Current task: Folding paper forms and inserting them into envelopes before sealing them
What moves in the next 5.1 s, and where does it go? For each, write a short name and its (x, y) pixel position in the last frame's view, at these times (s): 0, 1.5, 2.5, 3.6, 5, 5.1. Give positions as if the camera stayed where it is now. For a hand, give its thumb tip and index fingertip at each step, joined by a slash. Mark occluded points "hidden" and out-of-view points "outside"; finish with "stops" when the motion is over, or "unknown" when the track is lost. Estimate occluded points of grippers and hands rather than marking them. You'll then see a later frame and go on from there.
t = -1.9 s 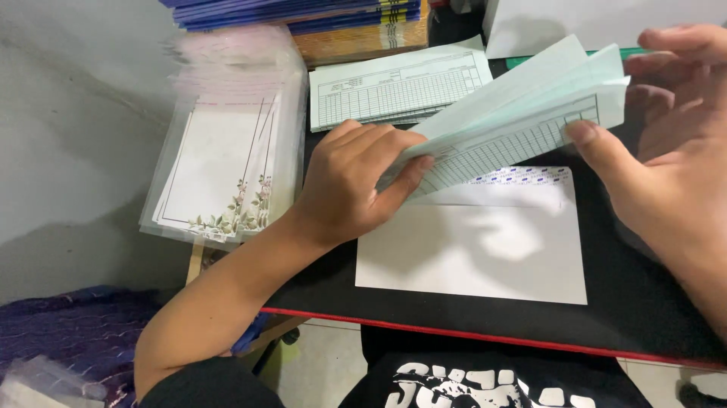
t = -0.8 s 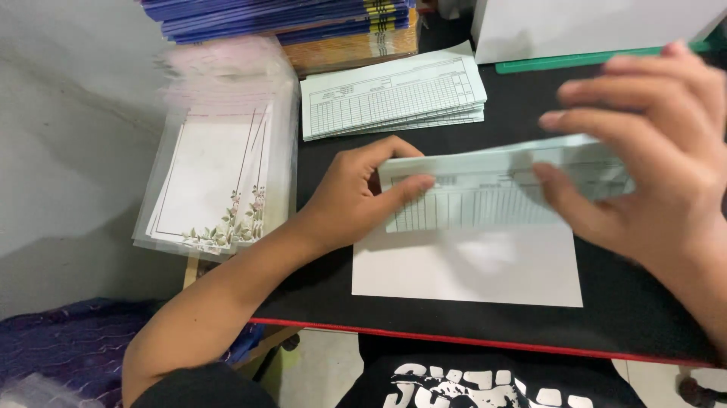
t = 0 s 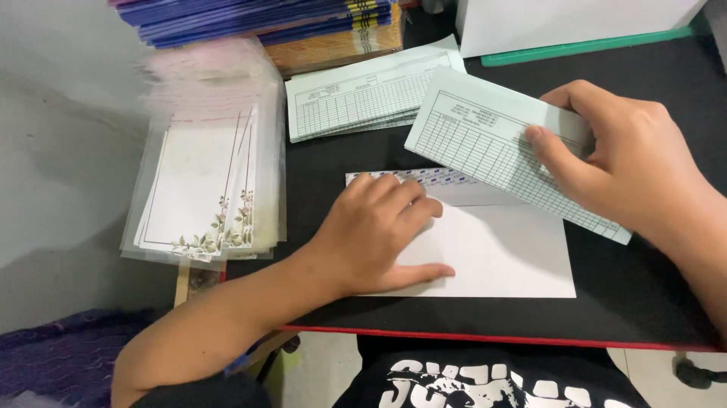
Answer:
folded green paper form: (517, 153) (464, 141) (451, 165) (445, 180) hidden hidden
white envelope: (460, 238) (452, 234) (447, 226) (444, 214) stops
left hand: (453, 274)/(432, 211) (421, 227)/(426, 211) (421, 191)/(411, 191) (419, 186)/(409, 187) (423, 190)/(409, 192) (424, 193)/(410, 194)
right hand: (535, 138)/(546, 124) (517, 160)/(493, 121) (511, 166)/(491, 129) (501, 186)/(470, 178) (497, 210)/(488, 174) (497, 211)/(486, 177)

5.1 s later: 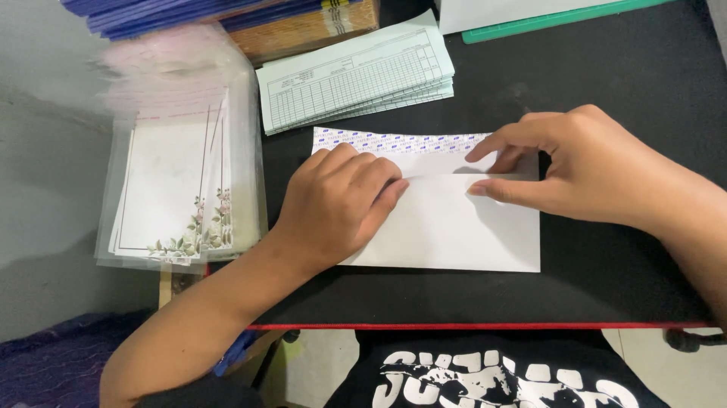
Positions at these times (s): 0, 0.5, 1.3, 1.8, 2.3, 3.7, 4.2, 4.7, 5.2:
white envelope: (425, 205) (410, 145) (450, 136) (447, 123) (275, 217) (311, 245) (310, 235) (295, 231) (295, 231)
left hand: (403, 181)/(389, 183) (383, 163)/(373, 145) (318, 121)/(300, 98) (287, 110)/(303, 70) (206, 115)/(232, 114) (355, 264)/(335, 197) (378, 357)/(336, 231) (149, 214)/(82, 137) (157, 163)/(153, 160)
right hand: (481, 196)/(469, 161) (501, 124)/(488, 99) (562, 77)/(552, 84) (556, 72)/(551, 52) (452, 266)/(430, 264) (452, 258)/(430, 251) stops

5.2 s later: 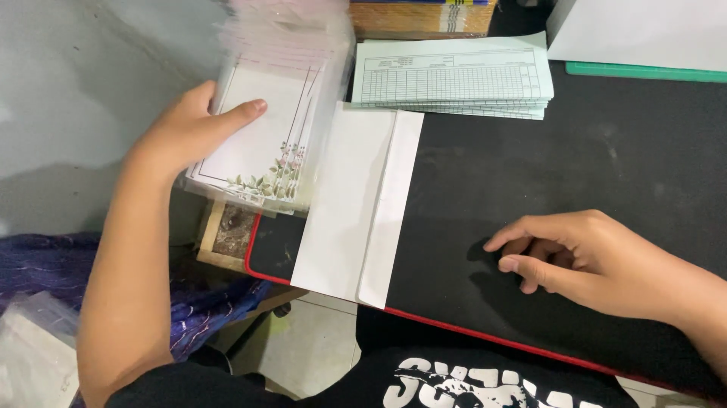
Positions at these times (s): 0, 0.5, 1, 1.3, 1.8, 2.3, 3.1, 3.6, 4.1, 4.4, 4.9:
left hand: (260, 103)/(246, 101) (241, 69)/(231, 78) (238, 74)/(227, 116) (227, 75)/(207, 111) (252, 81)/(243, 85) (264, 80)/(245, 84) (411, 239)/(428, 184) (403, 237)/(395, 170) (393, 221)/(410, 197) (422, 176)/(433, 120) (548, 137)/(559, 113)

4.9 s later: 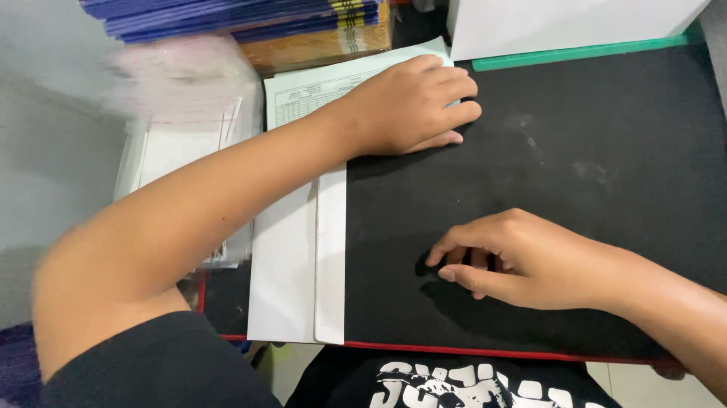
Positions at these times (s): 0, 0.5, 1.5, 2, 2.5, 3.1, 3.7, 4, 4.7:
white envelope: hidden hidden hidden hidden (551, 157) (500, 192) (491, 194) (490, 195) (498, 208)
left hand: (460, 137)/(462, 113) (428, 124)/(461, 89) outside/(417, 16) outside (441, 180)/(445, 180) (404, 211)/(406, 171) (396, 188)/(390, 166) (399, 190)/(390, 170) (394, 193)/(391, 173)
right hand: (444, 273)/(428, 270) (447, 271)/(428, 269) (446, 273)/(434, 275) (448, 274)/(435, 271) (512, 273)/(507, 250) (481, 230)/(472, 158) (503, 168)/(527, 128) (499, 167)/(531, 120) (495, 193)/(519, 147)

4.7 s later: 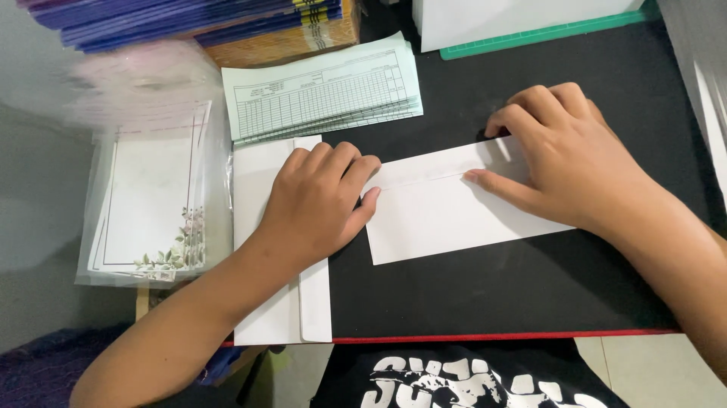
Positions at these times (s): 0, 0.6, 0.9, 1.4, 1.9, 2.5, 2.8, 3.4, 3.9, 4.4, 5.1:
white envelope: (281, 239) (281, 239) (281, 237) (331, 252) (450, 200) (553, 68) (552, 83) (554, 68) (554, 68) (554, 65) (554, 62)
left hand: (374, 187)/(368, 167) (322, 198)/(275, 206) (319, 200)/(284, 216) (361, 210)/(337, 226) (499, 122)/(491, 50) (481, 94)/outside (473, 166)/(466, 48) (455, 121)/(458, 119) (458, 115)/(474, 109) (432, 103)/(455, 122) (496, 124)/(510, 60)
right hand: (473, 181)/(494, 134) (476, 187)/(502, 152) (478, 188)/(500, 153) (458, 201)/(453, 154) (491, 174)/(466, 163) (539, 159)/(550, 71) (550, 148)/(549, 88) (567, 141)/(563, 82) (600, 131)/(559, 79) (568, 152)/(585, 104) (520, 175)/(526, 116)

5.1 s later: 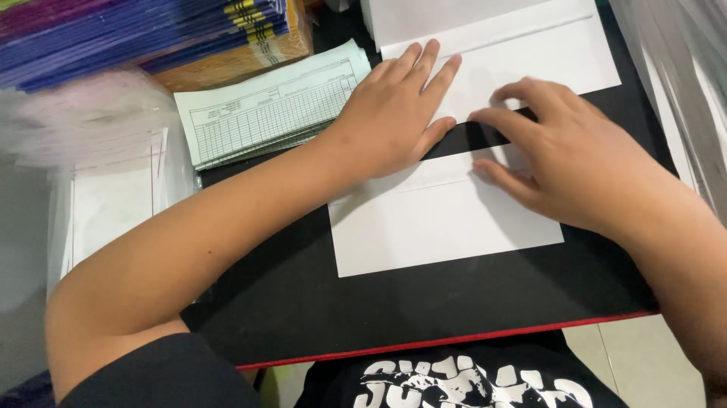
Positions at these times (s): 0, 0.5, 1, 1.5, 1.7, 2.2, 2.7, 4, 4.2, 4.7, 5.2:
white envelope: (500, 59) (473, 73) stops
white envelope: (443, 209) (443, 210) (437, 210) (432, 225) (431, 227) stops
folded green paper form: (274, 108) (274, 108) (274, 108) (274, 108) (274, 108) (274, 108) (268, 106) (399, 158) (379, 190) (437, 86) (450, 136)
left hand: (454, 124)/(459, 60) (387, 205)/(370, 180) (343, 176)/(340, 207) (328, 172)/(346, 170) (342, 193)/(345, 202) (368, 205)/(340, 163) (242, 127)/(259, 142) (322, 159)/(326, 142) (328, 170)/(340, 165) (300, 162)/(331, 148) (416, 259)/(379, 190)
right hand: (481, 173)/(480, 115) (465, 178)/(470, 151) (449, 191)/(466, 152) (450, 163)/(448, 145) (444, 177)/(439, 170) (428, 226)/(425, 191) (428, 222)/(423, 189) (478, 127)/(487, 94) (445, 184)/(457, 110) (506, 115)/(499, 89) (495, 141)/(490, 111)

